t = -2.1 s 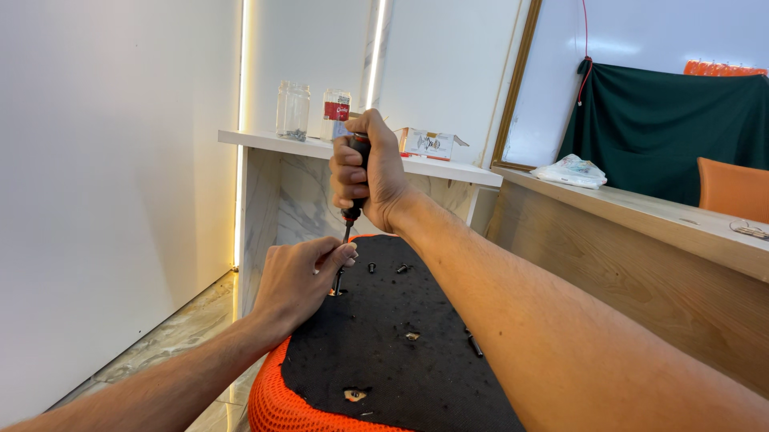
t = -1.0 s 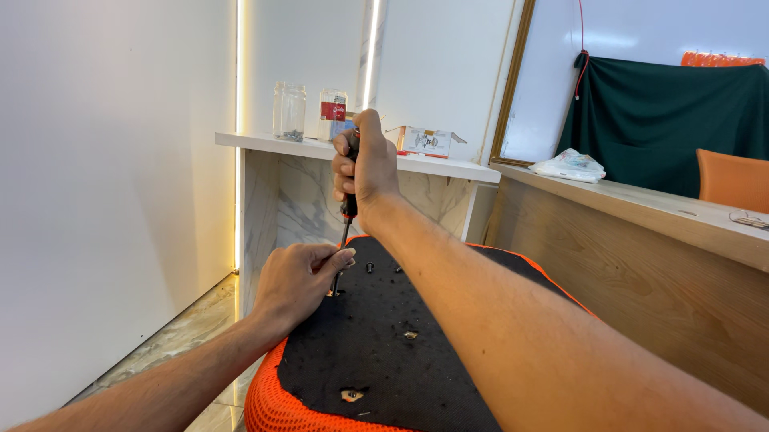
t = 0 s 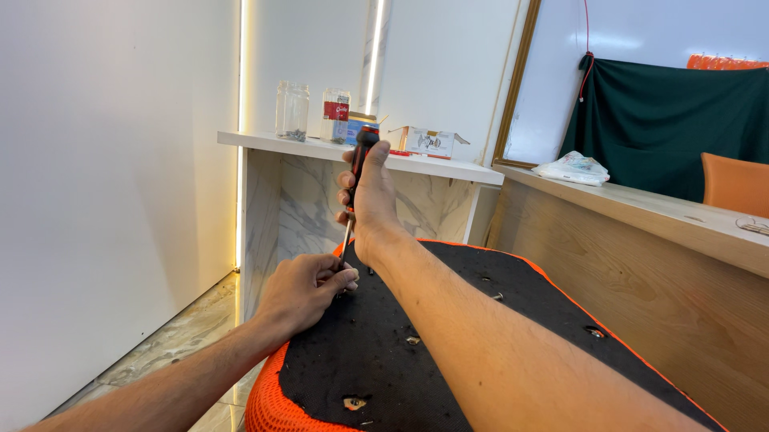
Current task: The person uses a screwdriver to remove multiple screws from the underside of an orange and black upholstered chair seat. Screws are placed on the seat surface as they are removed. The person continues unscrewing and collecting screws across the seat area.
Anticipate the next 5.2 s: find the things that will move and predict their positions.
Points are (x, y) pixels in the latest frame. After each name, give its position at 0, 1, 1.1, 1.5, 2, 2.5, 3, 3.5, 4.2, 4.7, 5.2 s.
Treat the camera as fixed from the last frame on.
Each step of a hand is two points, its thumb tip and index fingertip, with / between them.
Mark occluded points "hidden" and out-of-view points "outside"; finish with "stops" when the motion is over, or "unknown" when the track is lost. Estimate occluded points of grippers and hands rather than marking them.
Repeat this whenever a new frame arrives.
red and black screwdriver: (353, 202) (337, 203) (347, 206) (423, 216) (412, 285) (475, 273) (527, 293) (545, 307) (533, 305) (540, 295) (542, 305)
orange and black chair seat: (439, 336) (439, 336) (439, 336) (439, 336) (439, 336) (439, 336) (439, 336) (439, 336) (418, 326) (446, 333) (446, 333)
long black screw: hidden hidden hidden hidden (369, 291) (397, 302) (431, 316) stops
left hand: (352, 271)/(347, 279) (348, 274)/(346, 271) (350, 275)/(348, 275) (348, 275)/(352, 272) (370, 296)/(374, 285) (435, 308)/(432, 298) (443, 303)/(423, 277) (415, 300)/(391, 276) (394, 290)/(380, 258) (529, 318)/(476, 270) (520, 358)/(503, 334)
right hand: (384, 143)/(347, 167) (366, 140)/(328, 171) (389, 142)/(337, 171) (485, 190)/(440, 191) (405, 240)/(397, 269) (493, 227)/(460, 232) (523, 237)/(519, 254) (538, 291)/(559, 313) (526, 294)/(549, 304) (534, 280)/(547, 297) (529, 274)/(524, 287)

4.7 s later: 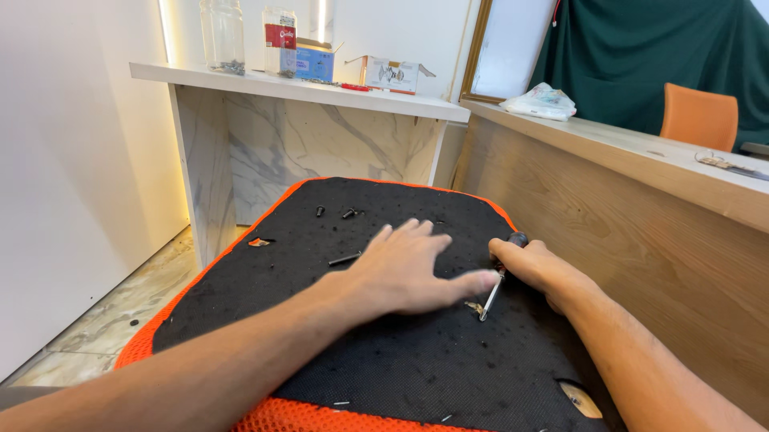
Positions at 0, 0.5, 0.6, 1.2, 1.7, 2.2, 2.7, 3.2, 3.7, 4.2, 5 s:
red and black screwdriver: (502, 268) (502, 277) (505, 279) (531, 287) (531, 282) (534, 281) (526, 256) (524, 262) (499, 270) (498, 282) (492, 274)
left hand: (483, 286)/(437, 242) (474, 326)/(461, 304) (468, 325)/(464, 308) (475, 353)/(479, 339) (480, 354)/(486, 329) (478, 363)/(486, 336) (474, 354)/(476, 339) (472, 351)/(474, 336) (473, 349)/(475, 331) stops
right hand: (495, 252)/(510, 269) (490, 246)/(486, 260) (497, 241)/(490, 252) (548, 245)/(534, 256) (544, 252)/(536, 260) (550, 250)/(543, 252) (548, 213)/(541, 205) (542, 210)/(527, 204) (506, 222)/(504, 219) (510, 222)/(483, 230) (476, 257)/(507, 195)

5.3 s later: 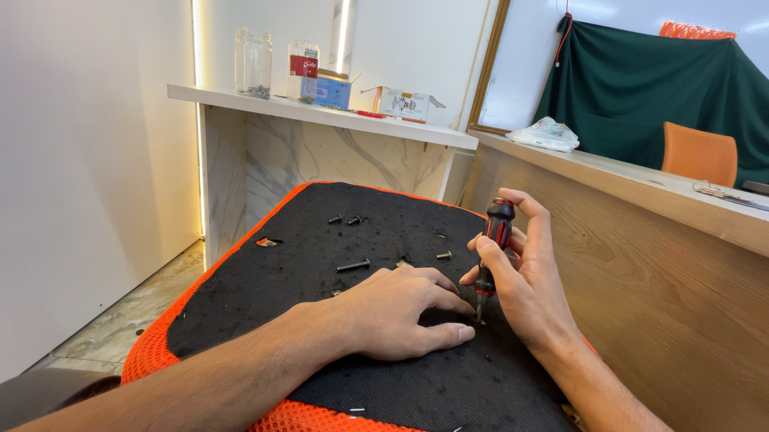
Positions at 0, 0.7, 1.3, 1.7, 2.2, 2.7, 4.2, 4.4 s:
red and black screwdriver: (489, 269) (495, 272) (513, 272) (517, 265) (492, 264) (539, 245) (496, 283) (494, 282)
left hand: (465, 339)/(467, 318) (462, 337)/(463, 315) (465, 345)/(469, 323) (465, 340)/(469, 320) (461, 339)/(462, 319) (451, 325)/(451, 310) (419, 300)/(402, 293) (419, 299)/(396, 301)
right hand: (482, 241)/(507, 191) (489, 233)/(509, 191) (510, 237)/(549, 194) (521, 218)/(559, 181) (464, 242)/(478, 261) (562, 184)/(549, 201) (512, 235)/(493, 258) (515, 236)/(494, 258)

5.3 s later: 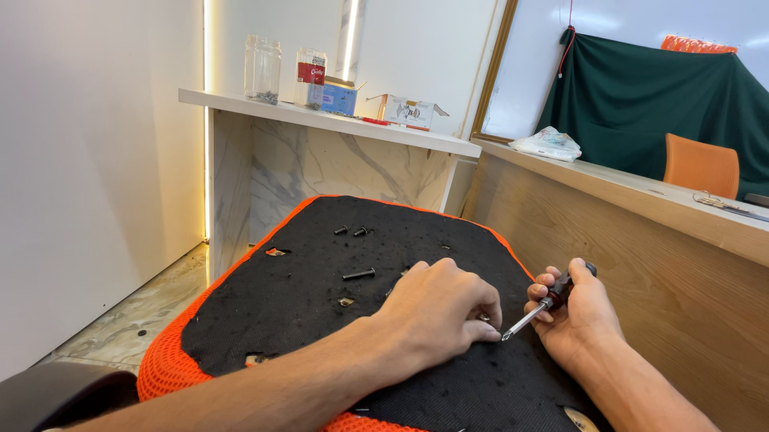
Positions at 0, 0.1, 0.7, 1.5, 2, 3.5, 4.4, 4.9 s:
red and black screwdriver: (549, 301) (551, 300) (567, 307) (573, 313) (570, 311) (521, 238) (525, 248) (529, 258)
short black screw: (484, 318) (496, 320) (506, 324) hidden hidden hidden hidden hidden
left hand: (496, 338)/(492, 325) (506, 340)/(500, 321) (510, 339)/(509, 323) (486, 331)/(488, 319) (486, 327)/(486, 323) (486, 319)/(479, 306) (478, 329)/(475, 314) (477, 330)/(478, 315)
right hand: (581, 259)/(555, 273) (587, 264)/(564, 277) (596, 286)/(587, 292) (600, 294)/(591, 295) (601, 291)/(590, 289) (513, 217)/(582, 136) (522, 209)/(582, 148) (534, 226)/(597, 176)

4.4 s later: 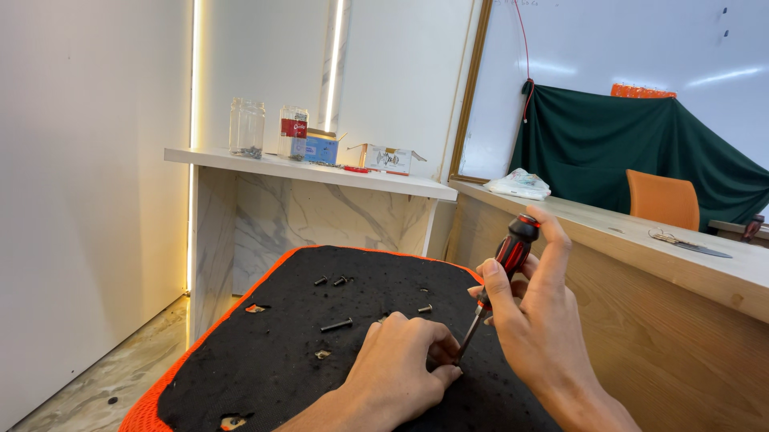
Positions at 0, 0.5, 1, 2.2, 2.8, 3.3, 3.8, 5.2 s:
red and black screwdriver: (490, 295) (498, 303) (505, 303) (487, 292) (503, 296) (506, 299) (508, 293) (489, 291)
left hand: (453, 375)/(451, 358) (452, 376)/(454, 360) (452, 377)/(453, 357) (454, 376)/(447, 358) (435, 396)/(448, 377) (439, 396)/(448, 376) stops
right hand: (485, 259)/(535, 202) (499, 273)/(554, 224) (517, 281)/(574, 225) (490, 263)/(537, 209) (514, 266)/(561, 229) (517, 262)/(559, 227) (521, 260)/(560, 220) (481, 261)/(512, 194)

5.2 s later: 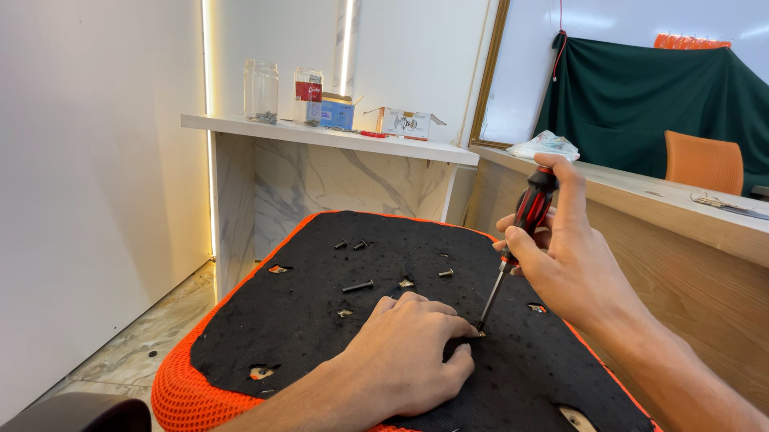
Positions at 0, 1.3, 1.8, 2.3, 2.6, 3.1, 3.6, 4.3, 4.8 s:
orange and black chair seat: (388, 310) (386, 311) (411, 319) (394, 313) stops
short black screw: (479, 329) (474, 328) (504, 334) (484, 327) stops
left hand: (461, 358)/(466, 340) (337, 279)/(309, 259) (325, 284)/(293, 264) (313, 276)/(287, 256) (311, 272)/(279, 252) (463, 351)/(449, 323) (461, 352)/(459, 328) (462, 358)/(463, 331) (462, 358)/(463, 328)
right hand: (502, 223)/(537, 152) (493, 233)/(516, 153) (500, 238)/(522, 159) (504, 237)/(541, 159) (504, 240)/(545, 165) (492, 233)/(535, 160) (487, 230)/(519, 151) (497, 243)/(530, 166) (492, 237)/(526, 157)

